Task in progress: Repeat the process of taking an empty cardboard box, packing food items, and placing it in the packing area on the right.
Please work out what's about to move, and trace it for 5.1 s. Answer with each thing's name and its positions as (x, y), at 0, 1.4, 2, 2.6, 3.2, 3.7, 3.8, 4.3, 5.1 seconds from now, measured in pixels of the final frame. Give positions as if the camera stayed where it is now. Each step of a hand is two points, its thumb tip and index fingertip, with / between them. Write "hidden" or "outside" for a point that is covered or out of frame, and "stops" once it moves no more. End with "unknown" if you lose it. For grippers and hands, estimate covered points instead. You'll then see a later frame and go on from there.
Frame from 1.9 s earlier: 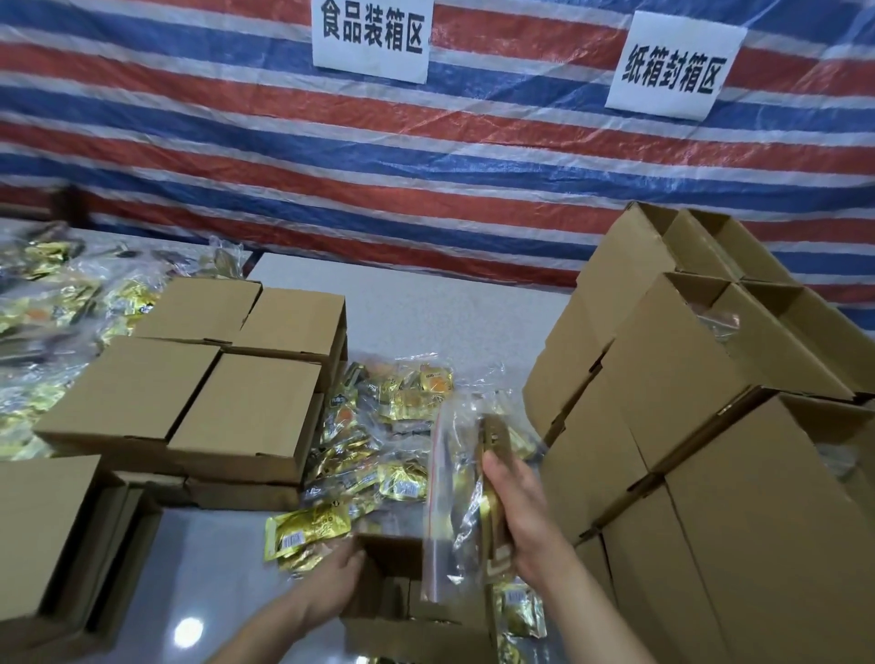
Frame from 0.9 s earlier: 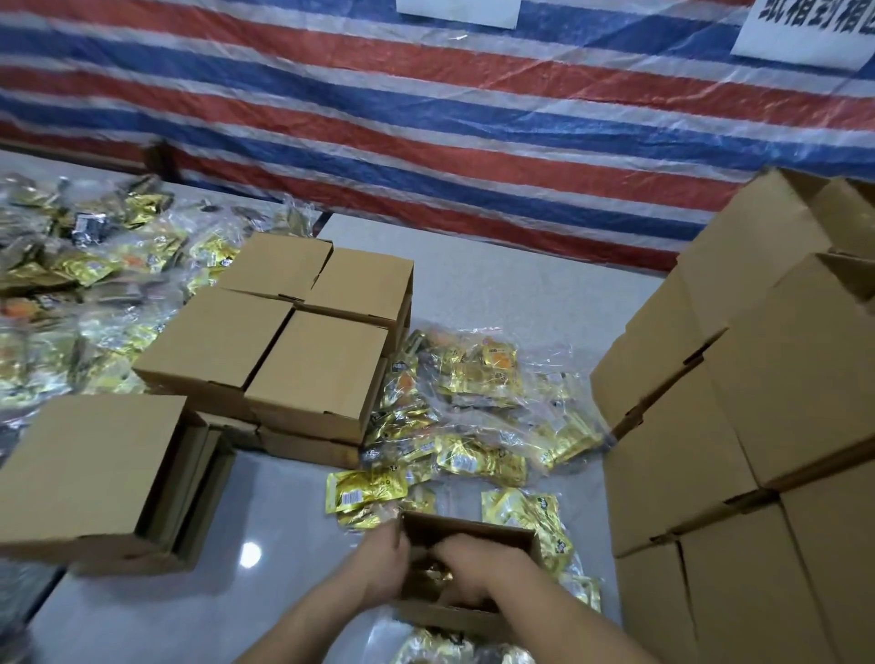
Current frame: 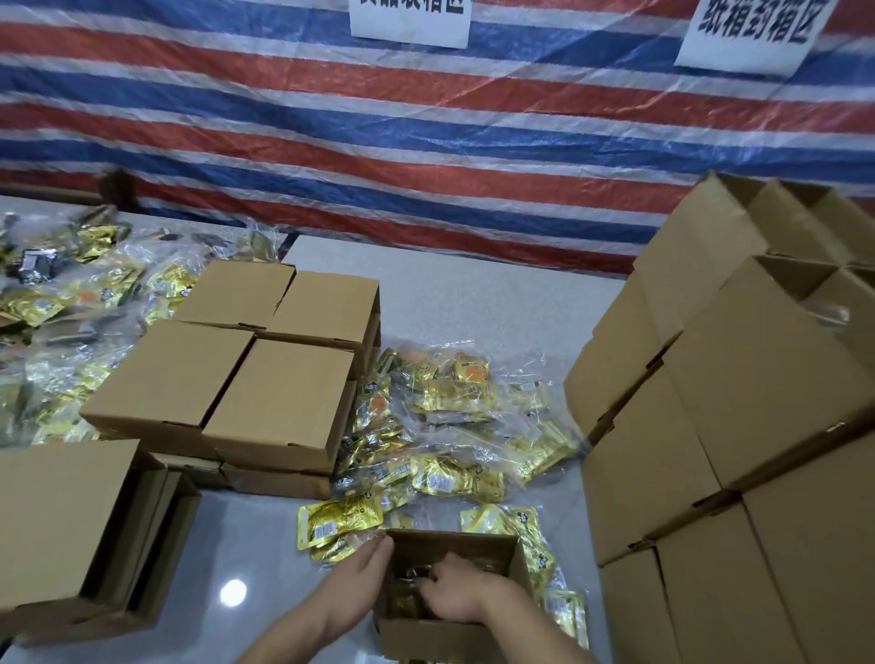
small open cardboard box: (451, 600) (448, 591) (448, 591) (448, 591) (450, 606) (454, 599) (453, 600) (456, 599) (497, 541)
clear bag of gold snack packets: (417, 591) (440, 608) (440, 608) (440, 608) hidden hidden hidden hidden hidden
clear bag of gold and orange snack packets: (339, 522) (321, 516) (469, 411) (506, 472) (415, 579) (469, 585) (468, 592) (416, 584) (502, 535)
left hand: (391, 535)/(401, 536) (292, 477)/(310, 486) (457, 355)/(486, 359) (414, 464)/(419, 476) (382, 551)/(392, 573) (390, 561)/(391, 582) (391, 553)/(391, 579) (388, 552)/(393, 568) (445, 432)/(462, 462)
right hand: (413, 573)/(429, 575) (420, 539)/(410, 548) (429, 393)/(469, 360) (471, 494)/(498, 418) (438, 604)/(419, 579) (405, 604)/(399, 592) (387, 623)/(390, 604) (422, 572)/(434, 593) (563, 524)/(536, 511)

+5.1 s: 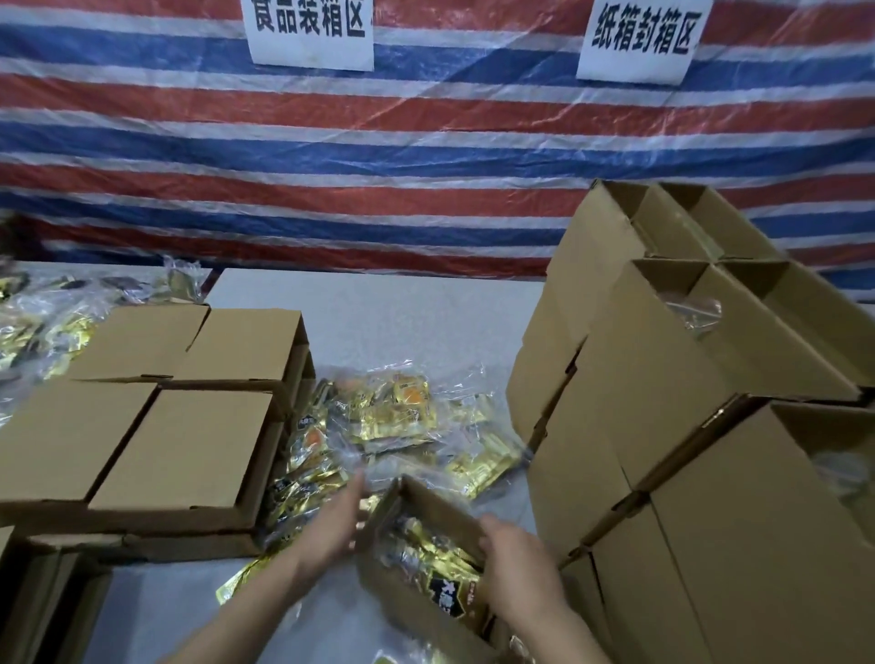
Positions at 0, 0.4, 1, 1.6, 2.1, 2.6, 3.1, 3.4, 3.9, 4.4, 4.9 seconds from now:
small open cardboard box: (431, 575) (505, 480) (490, 414) (490, 384) (491, 413) (503, 411) stops
small open cardboard box: (11, 582) (11, 582) (11, 582) (11, 582) (11, 582) (11, 582) outside outside outside outside outside
clear bag of gold and orange snack packets: (435, 568) (505, 471) (491, 411) (485, 377) (490, 407) (497, 404) stops
clear bag of orange and brown snack packets: (472, 459) (457, 418) (437, 432) (397, 480) stops
left hand: (365, 468)/(391, 495) (445, 452)/(432, 415) (475, 477)/(467, 447) (446, 529)/(437, 505) (454, 532)/(460, 510) (330, 452)/(333, 431) (43, 592)/(5, 567) outside outside/(107, 632) (201, 652)/(209, 642) outside
right hand: (497, 546)/(468, 537) (545, 490)/(549, 450) (527, 430)/(531, 397) (514, 401)/(513, 387) (523, 427)/(523, 413) (401, 395)/(398, 402) (342, 512)/(332, 527) (293, 562)/(284, 577) (195, 645)/(180, 568) (314, 645)/(297, 648) (313, 627)/(319, 607)

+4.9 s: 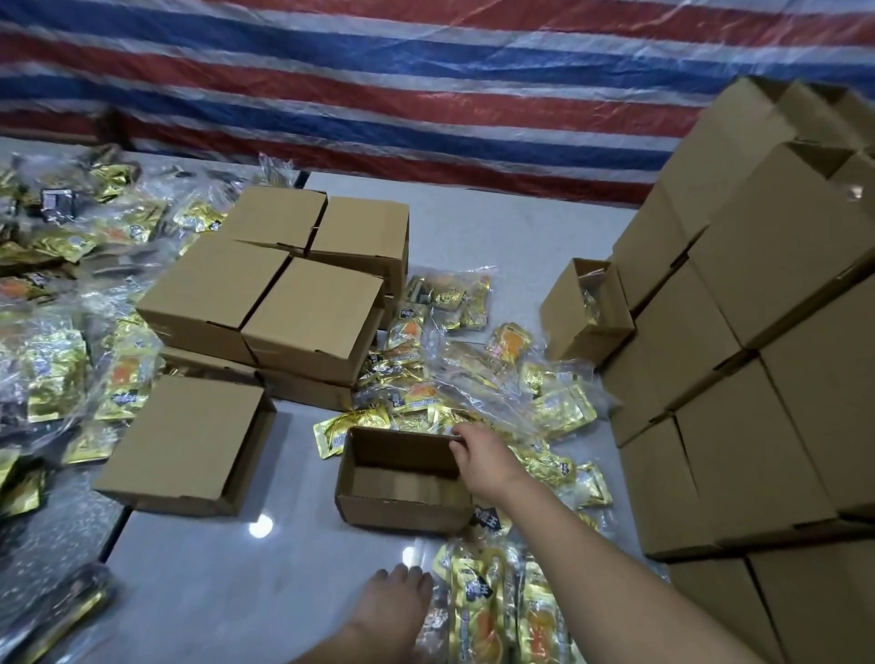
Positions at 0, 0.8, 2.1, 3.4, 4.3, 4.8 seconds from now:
small open cardboard box: (405, 479) (400, 486) (382, 486) (390, 470) (391, 493) (391, 493)
small clear bag of snack packets: (431, 623) (399, 617) (358, 435) (393, 478) stops
clear bag of gold and orange snack packets: (479, 602) (479, 602) (479, 602) (479, 602) (424, 557) (441, 380)
left hand: (421, 607)/(418, 569) (385, 619)/(394, 530) (338, 447)/(347, 433) (415, 513)/(391, 528) (460, 571)/(436, 492) (462, 363)/(450, 316)
right hand: (451, 438)/(449, 430) (436, 466)/(458, 422) (377, 454)/(391, 453) (403, 428)/(408, 445) (463, 402)/(448, 411) (460, 339)/(405, 352)

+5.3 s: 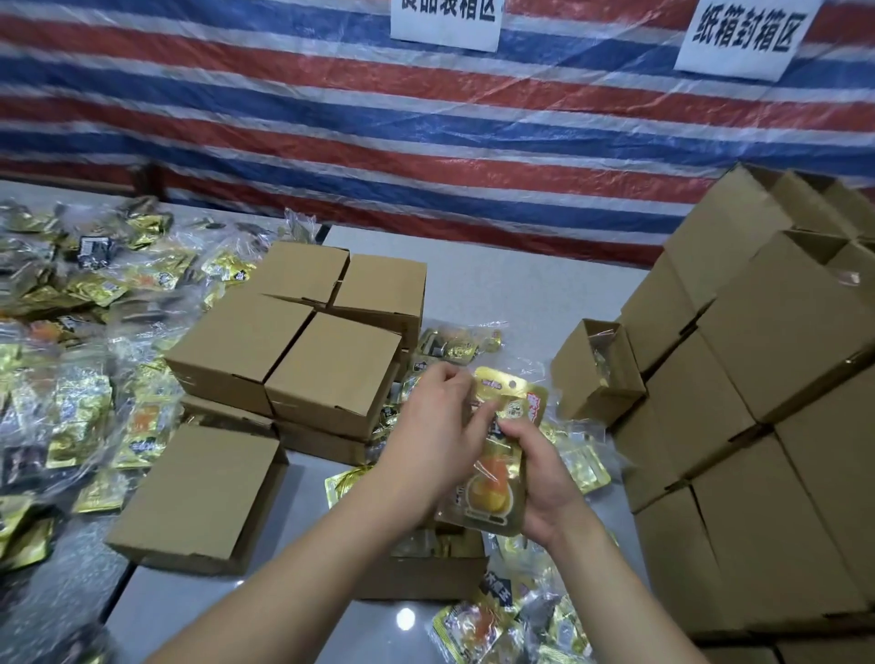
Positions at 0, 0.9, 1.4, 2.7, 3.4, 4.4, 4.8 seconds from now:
small open cardboard box: (421, 564) (414, 539) (419, 542) (448, 522) (660, 483) (630, 448) (628, 447)
clear bag of gold and orange snack packets: (495, 452) (379, 536) (393, 545) (440, 519) (666, 477) (632, 444) (628, 443)
left hand: (498, 397)/(477, 391) (379, 488)/(383, 502) (382, 490)/(380, 506) (423, 438)/(423, 461) (582, 477)/(582, 429) (535, 511)/(556, 466) (535, 510)/(555, 481)
right hand: (485, 422)/(461, 427) (369, 563)/(387, 540) (422, 543)/(419, 538) (499, 488)/(498, 502) (711, 511)/(714, 480) (666, 468)/(672, 458) (668, 465)/(667, 453)

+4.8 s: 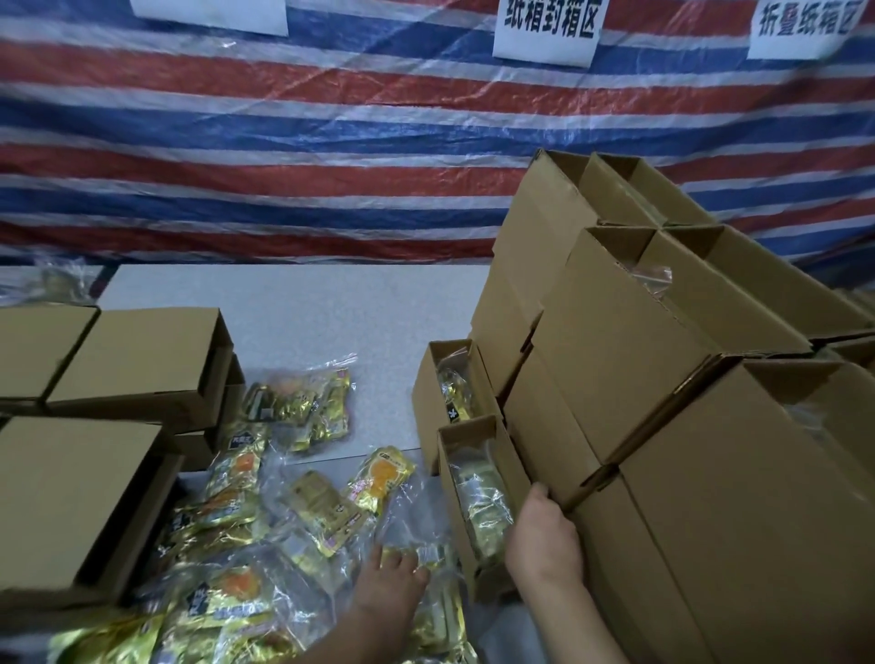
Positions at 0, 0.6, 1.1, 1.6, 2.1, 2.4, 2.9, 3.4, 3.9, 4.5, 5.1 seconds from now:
small open cardboard box: (75, 507) (75, 507) (75, 507) (45, 494) (218, 637) outside outside outside outside outside outside
clear bag of gold snack packets: hidden hidden outside outside outside outside outside outside outside (230, 564) (236, 605)
left hand: (398, 606)/(423, 553) (416, 601)/(413, 580) (271, 530)/(275, 493) (91, 544)/(66, 467) (120, 589)/(163, 569) outside outside outside/(268, 619) outside/(249, 662) (164, 601)/(126, 614) outside/(181, 595)
right hand: (530, 518)/(528, 502) (519, 533)/(519, 520) (404, 519)/(408, 506) (292, 541)/(295, 532) (204, 527)/(212, 477) outside outside outside outside (183, 553)/(196, 566) (227, 546)/(231, 560)

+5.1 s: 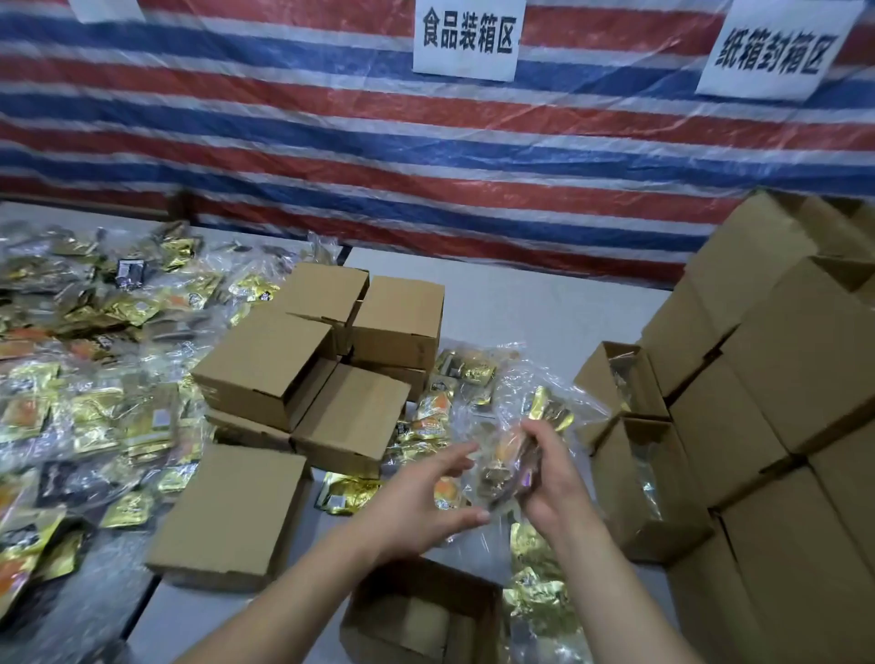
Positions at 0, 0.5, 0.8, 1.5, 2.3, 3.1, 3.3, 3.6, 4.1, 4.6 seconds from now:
small open cardboard box: (424, 616) (416, 624) (417, 617) (417, 617) (443, 614) (439, 570) (430, 560) (440, 546) (440, 546) (423, 636)
clear bag of gold snack packets: (520, 452) (402, 593) (392, 617) (410, 618) (438, 616) (420, 595) (417, 587) (425, 589) (442, 595) hidden
clear bag of gold and orange snack packets: (437, 493) (437, 493) (437, 493) (437, 493) (437, 493) (439, 505) (440, 498) (447, 430) (498, 453) (419, 578)
left hand: (488, 510)/(481, 440) (388, 540)/(388, 562) (392, 541)/(391, 568) (387, 549)/(389, 568) (405, 530)/(407, 553) (431, 517)/(443, 469) (434, 507)/(434, 472) (459, 429)/(440, 407) (490, 405)/(492, 406) (383, 540)/(399, 547)
right hand: (507, 421)/(509, 430) (421, 617)/(391, 582) (409, 629)/(393, 606) (381, 635)/(406, 653) (475, 567)/(465, 565) (471, 570)/(465, 556) (472, 568)/(468, 546) (463, 489)/(482, 460) (489, 418)/(468, 409) (441, 616)/(415, 545)

